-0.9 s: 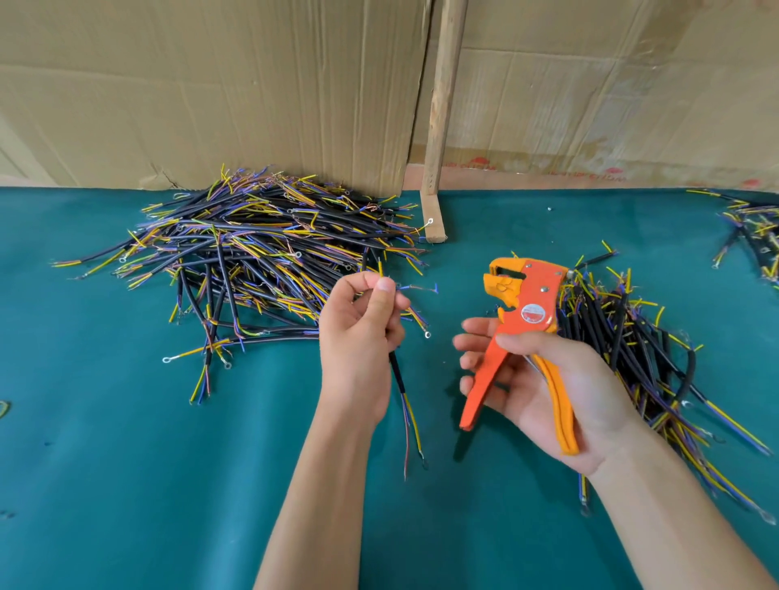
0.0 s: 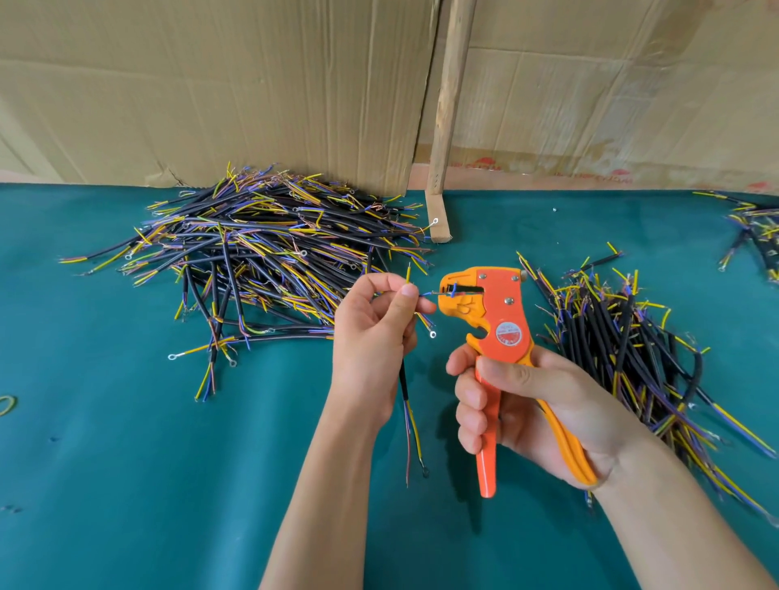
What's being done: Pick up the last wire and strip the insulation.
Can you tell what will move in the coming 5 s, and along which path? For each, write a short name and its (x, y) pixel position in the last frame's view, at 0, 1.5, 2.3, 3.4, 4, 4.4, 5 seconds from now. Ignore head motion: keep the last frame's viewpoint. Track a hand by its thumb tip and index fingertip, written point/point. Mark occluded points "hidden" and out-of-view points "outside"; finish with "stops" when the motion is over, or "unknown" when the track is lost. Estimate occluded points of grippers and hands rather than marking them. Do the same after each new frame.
orange wire stripper: (508, 337) (569, 310) (549, 317) (533, 322) (528, 324) (532, 323) (528, 329)
black sleeved cable with colored wires: (402, 377) (403, 390) (403, 373) (435, 381) (433, 380) (439, 376) (419, 365)
left hand: (407, 289)/(407, 293) (443, 307)/(440, 314) (407, 288)/(409, 291) (463, 319)/(458, 312) (450, 314)/(447, 312) (447, 306)/(443, 308) (422, 298)/(425, 297)
right hand: (471, 372)/(442, 371) (525, 332)/(496, 308) (502, 351)/(488, 320) (486, 355)/(458, 318) (481, 358)/(456, 317) (484, 355)/(458, 311) (493, 361)/(462, 336)

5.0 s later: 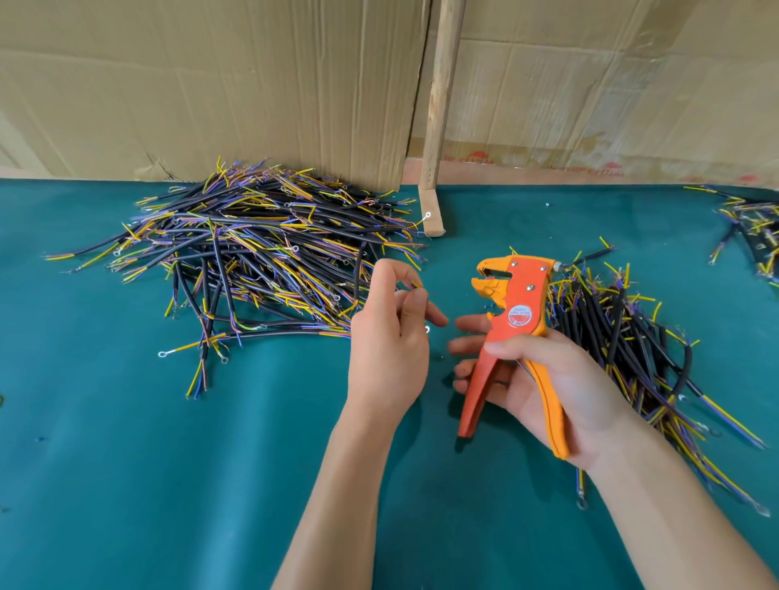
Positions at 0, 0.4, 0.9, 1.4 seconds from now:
orange wire stripper: (520, 321) (494, 338) stops
right hand: (485, 354)/(454, 329) (463, 382)/(434, 364) (446, 369)/(426, 363) (445, 365)/(425, 360)

